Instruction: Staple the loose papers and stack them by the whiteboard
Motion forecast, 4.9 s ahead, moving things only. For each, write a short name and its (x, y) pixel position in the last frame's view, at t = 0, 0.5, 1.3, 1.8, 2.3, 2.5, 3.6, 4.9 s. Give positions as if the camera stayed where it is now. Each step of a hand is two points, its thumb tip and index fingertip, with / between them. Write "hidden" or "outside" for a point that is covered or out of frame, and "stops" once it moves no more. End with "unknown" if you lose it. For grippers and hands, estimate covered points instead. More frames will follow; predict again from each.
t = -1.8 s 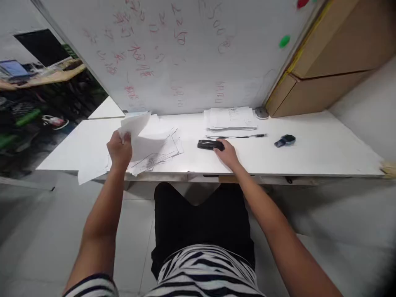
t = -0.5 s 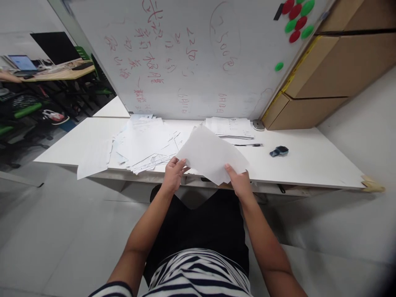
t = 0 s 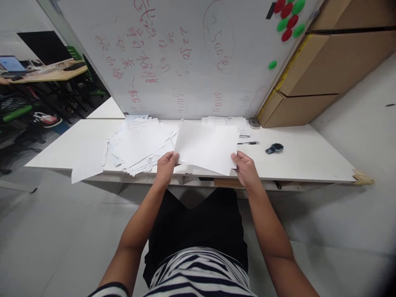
white paper sheets: (207, 148) (199, 145) (196, 154) (203, 162) (210, 163) (208, 152) (210, 164) (237, 171)
left hand: (178, 154)/(179, 153) (167, 154)/(167, 155) (164, 158)/(164, 162) (175, 160)/(176, 162) (185, 160)/(185, 156) (186, 161)/(184, 156) (195, 164)/(196, 162) (216, 153)/(219, 145)
right hand: (232, 154)/(227, 154) (232, 159)/(229, 166) (229, 164)/(230, 171) (226, 169)/(220, 165) (226, 155)/(225, 154) (227, 152)/(226, 151) (222, 171)/(222, 168) (244, 181)/(246, 182)

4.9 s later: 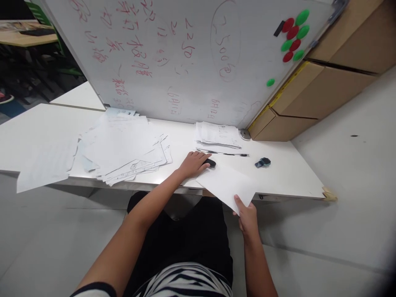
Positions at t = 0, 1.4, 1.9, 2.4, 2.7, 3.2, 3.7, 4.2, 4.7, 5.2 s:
white paper sheets: (228, 184) (229, 186) (227, 186) (227, 185) (227, 185) (232, 185) (240, 183) (234, 164) (222, 133) (221, 134)
left hand: (210, 164)/(212, 155) (210, 162)/(213, 157) (210, 162)/(212, 156) (210, 162)/(213, 156) (211, 162)/(212, 158) (208, 162)/(207, 159) (206, 162)/(205, 159) (204, 164)/(206, 161) (210, 168)/(209, 160) (210, 168)/(208, 158)
right hand: (235, 196)/(236, 196) (243, 202)/(240, 200) (242, 201)/(237, 199) (243, 200)/(239, 197) (240, 200)/(238, 197) (245, 201)/(243, 198) (254, 205)/(252, 200) (248, 183)/(247, 181) (234, 129)/(241, 128) (216, 153)/(216, 144)

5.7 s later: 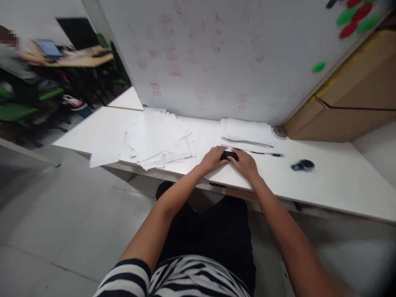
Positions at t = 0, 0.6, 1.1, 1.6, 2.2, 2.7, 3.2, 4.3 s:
left hand: (228, 160)/(228, 149) (175, 144)/(167, 138) (172, 142)/(166, 139) (176, 140)/(169, 139) (175, 137)/(181, 134) (177, 137)/(180, 134) (182, 138)/(178, 135) (180, 135)/(180, 132)

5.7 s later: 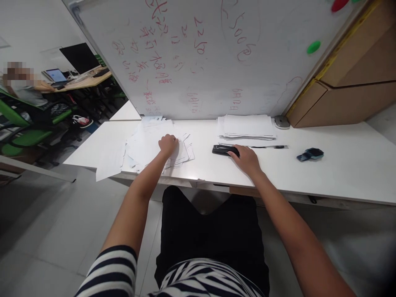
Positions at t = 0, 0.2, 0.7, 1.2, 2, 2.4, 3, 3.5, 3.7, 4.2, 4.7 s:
white paper sheets: (153, 139) (155, 138) (154, 140) (195, 171) (206, 195) (213, 190) (223, 184) (223, 192) (225, 184) (225, 162) (232, 174)
left hand: (176, 139)/(176, 141) (177, 140)/(177, 141) (169, 145)/(169, 147) (210, 195)/(212, 190) (216, 219)/(212, 197) unknown
right hand: (230, 152)/(232, 147) (230, 152)/(232, 147) (230, 152)/(232, 147) (239, 176)/(236, 172) (226, 214)/(222, 201) unknown

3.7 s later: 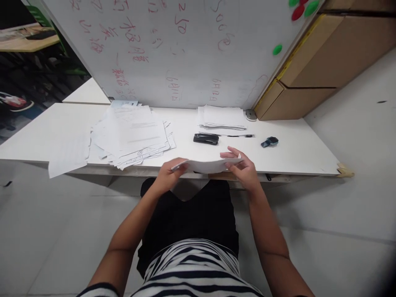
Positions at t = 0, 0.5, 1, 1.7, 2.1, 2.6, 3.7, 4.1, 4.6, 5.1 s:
black stapler: (206, 139) (206, 139) (206, 139) (208, 143) (209, 144) (209, 144) (204, 145) (212, 147) (206, 142) (206, 142)
white paper sheets: (207, 166) (207, 147) (212, 158) (239, 176) (234, 170) (229, 167) (232, 168) (231, 169) (238, 172) (228, 174)
left hand: (187, 165)/(188, 163) (191, 154)/(190, 150) (198, 161)/(198, 160) (212, 145)/(207, 139) (213, 149)/(209, 141) (209, 139)/(208, 144) (218, 135)/(220, 125) (216, 132)/(216, 131) (207, 145)/(202, 140) (207, 145)/(202, 141)
right hand: (227, 161)/(233, 145) (218, 158)/(221, 156) (219, 168)/(219, 166) (246, 190)/(245, 191) (242, 181)/(241, 184) (235, 178)/(234, 182) (240, 177)/(239, 177) (240, 177)/(238, 177) (252, 186)/(249, 182) (243, 186)/(241, 189)

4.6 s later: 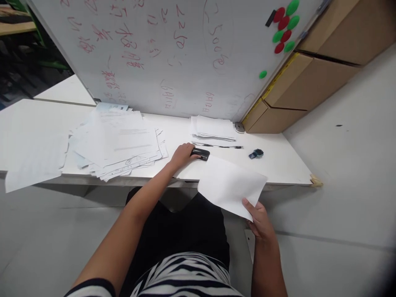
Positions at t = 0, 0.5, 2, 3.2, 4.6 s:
white paper sheets: (230, 185) (221, 186) (216, 123) (215, 129) (215, 129)
printed white paper sheets: (129, 140) (129, 140) (129, 140) (129, 140) (137, 135)
left hand: (200, 156)/(195, 150) (199, 156)/(195, 151) (201, 155)/(195, 151) (163, 150)/(150, 139) (135, 143)/(137, 149)
right hand: (243, 198)/(239, 194) (234, 198)/(232, 200) (224, 125)/(226, 126) (201, 154)/(202, 147) (203, 154)/(204, 147)

